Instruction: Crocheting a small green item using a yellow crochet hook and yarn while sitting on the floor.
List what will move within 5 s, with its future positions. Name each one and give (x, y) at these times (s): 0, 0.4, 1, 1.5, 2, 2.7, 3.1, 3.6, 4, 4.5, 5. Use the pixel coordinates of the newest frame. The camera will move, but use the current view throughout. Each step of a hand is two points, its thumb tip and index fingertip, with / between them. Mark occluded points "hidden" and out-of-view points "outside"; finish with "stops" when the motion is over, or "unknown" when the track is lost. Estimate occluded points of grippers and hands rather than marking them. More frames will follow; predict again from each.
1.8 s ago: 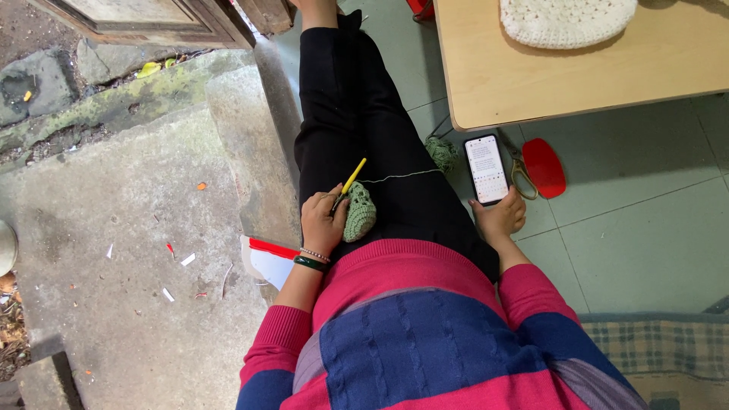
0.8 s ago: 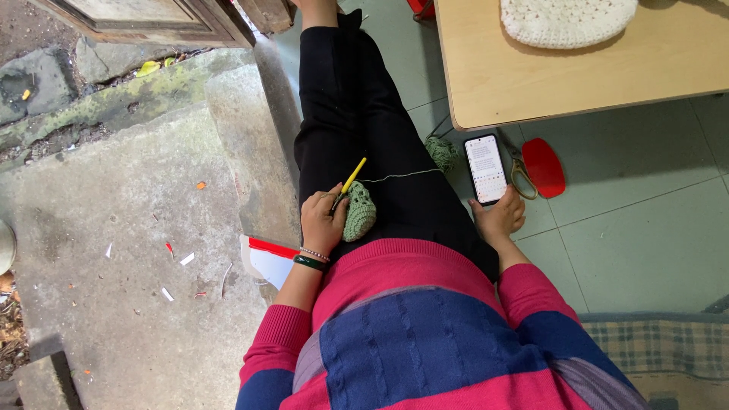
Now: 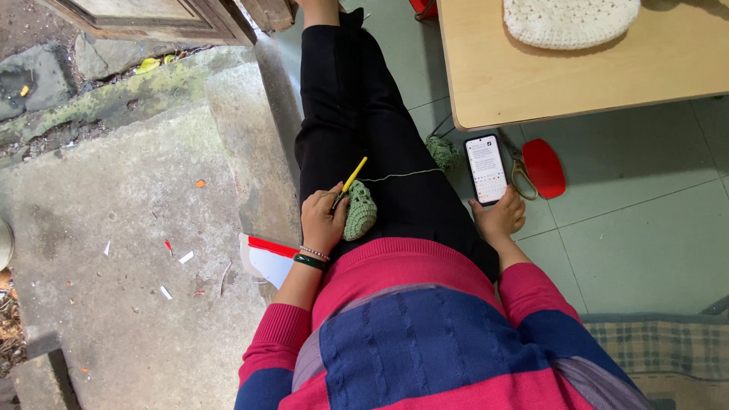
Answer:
black smartphone: (486, 170) (486, 170) (487, 169) (487, 169) (487, 169) (487, 169) (487, 165) (485, 163) (487, 163) (532, 201) hidden
right hand: (471, 200)/(510, 184) (471, 200)/(509, 184) (472, 212)/(503, 192) (472, 211)/(497, 194) (471, 211)/(497, 195) (471, 215)/(495, 192) (475, 182)/(512, 155) (470, 180)/(504, 146) (470, 179)/(502, 149) (539, 205)/(537, 190) outside

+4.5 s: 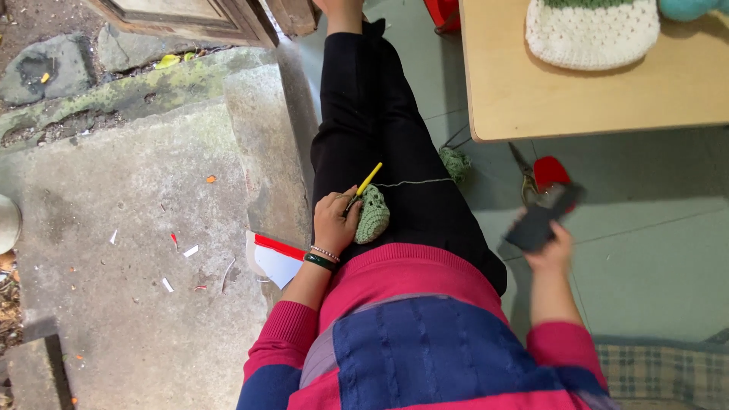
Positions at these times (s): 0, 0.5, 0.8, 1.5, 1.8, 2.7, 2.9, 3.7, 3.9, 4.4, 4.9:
yellow crochet hook: (363, 186) (360, 198) (354, 193) (346, 188) (346, 188) (351, 184) (353, 190) (355, 181) (359, 186) (368, 197) (368, 231)
small green crochet piece: (372, 215) (369, 225) (362, 219) (356, 214) (356, 214) (359, 214) (362, 220) (359, 210) (367, 216) (346, 223) (350, 275)
left hand: (359, 202)/(356, 192) (357, 210)/(355, 198) (351, 207)/(348, 194) (342, 203)/(339, 190) (342, 202)/(339, 189) (344, 202)/(342, 190) (347, 206)/(345, 195) (331, 191)/(335, 183) (346, 196)/(339, 177) (333, 210)/(301, 164) (350, 238)/(299, 172)
right hand: (549, 223)/(547, 208) outside outside outside outside outside outside (374, 183)/(361, 167) (366, 195)/(355, 178) (370, 206)/(363, 196) (379, 238)/(369, 231)

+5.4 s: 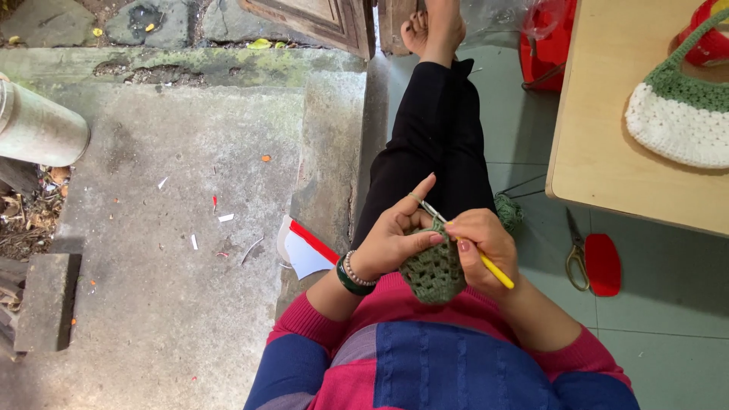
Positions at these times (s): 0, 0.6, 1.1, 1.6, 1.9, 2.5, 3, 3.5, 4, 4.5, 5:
yellow crochet hook: (469, 246) (493, 231) (490, 224) (493, 232) (475, 256) (506, 242) (468, 271) (495, 238) (487, 231) (467, 225) (499, 250)
small green crochet piece: (433, 268) (442, 267) (439, 266) (441, 264) (434, 265) (442, 265) (432, 269) (443, 259) (441, 250) (444, 206) (441, 255)
left hand: (440, 241)/(430, 177) (447, 247)/(418, 175) (435, 244)/(418, 175) (433, 249)/(416, 175) (426, 256)/(422, 183) (427, 251)/(439, 190) (430, 251)/(444, 204) (429, 237)/(451, 200) (442, 235)/(436, 183) (433, 213)/(421, 175) (445, 242)/(436, 186)
right hand: (463, 243)/(450, 231) (484, 213)/(472, 216) (473, 214)/(469, 215) (471, 224)/(472, 227) (462, 235)/(453, 226) (480, 240)/(474, 241) (444, 263)/(444, 256) (487, 235)/(472, 239) (483, 223)/(465, 219) (474, 222)/(457, 207) (489, 252)/(481, 239)

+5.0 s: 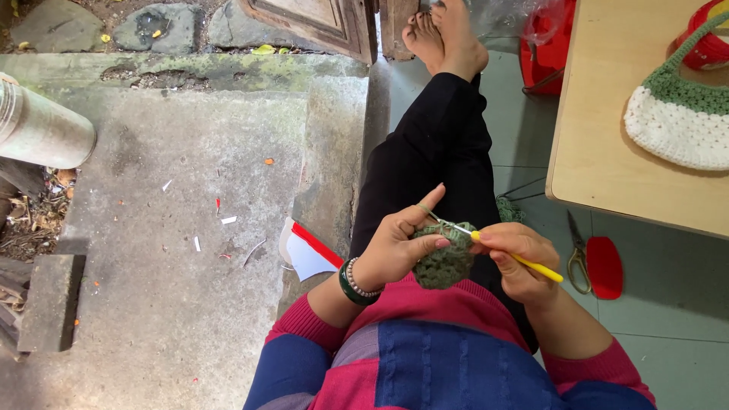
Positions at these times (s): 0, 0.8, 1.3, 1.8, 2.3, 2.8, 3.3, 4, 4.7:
yellow crochet hook: (501, 251) (520, 290) (501, 245) (487, 237) (511, 260) (534, 278) (506, 247) (487, 231) (493, 248)
small green crochet piece: (443, 256) (433, 292) (452, 242) (457, 220) (450, 260) (443, 290) (456, 258) (445, 253) (455, 243)
left hand: (447, 243)/(438, 187) (441, 279)/(468, 225) (457, 244)/(437, 188) (457, 228)/(427, 182) (453, 258)/(449, 200) (446, 278)/(470, 228) (460, 260)/(472, 206) (459, 245)/(454, 191) (454, 246)/(441, 192)
right hand: (491, 252)/(483, 240) (498, 289)/(490, 286) (499, 239)/(486, 234) (496, 232)/(482, 225) (497, 267)/(491, 255) (519, 280)/(507, 277) (505, 246)/(490, 241) (492, 225)/(478, 223) (496, 251)/(484, 238)

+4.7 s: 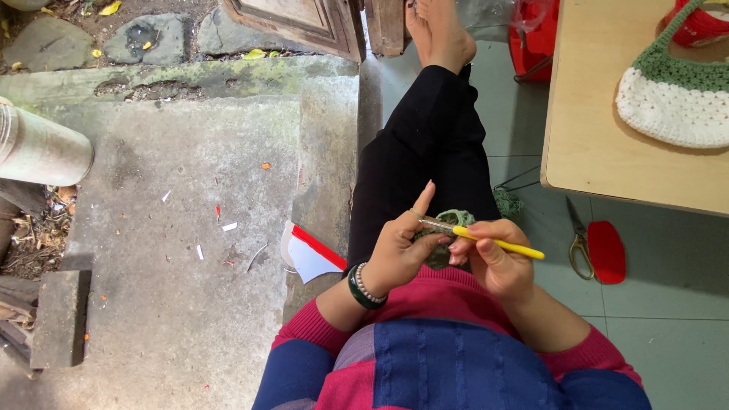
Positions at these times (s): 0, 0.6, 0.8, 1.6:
yellow crochet hook: (483, 238) (513, 251) (522, 249) (502, 239)
small green crochet piece: (444, 236) (431, 270) (428, 275) (439, 259)
left hand: (444, 239)/(427, 185) (438, 261)/(449, 211) (432, 269)/(459, 227) (438, 246)/(447, 205)
right hand: (486, 241)/(474, 229) (499, 260)/(489, 251) (509, 261)/(497, 254) (481, 235)/(481, 233)

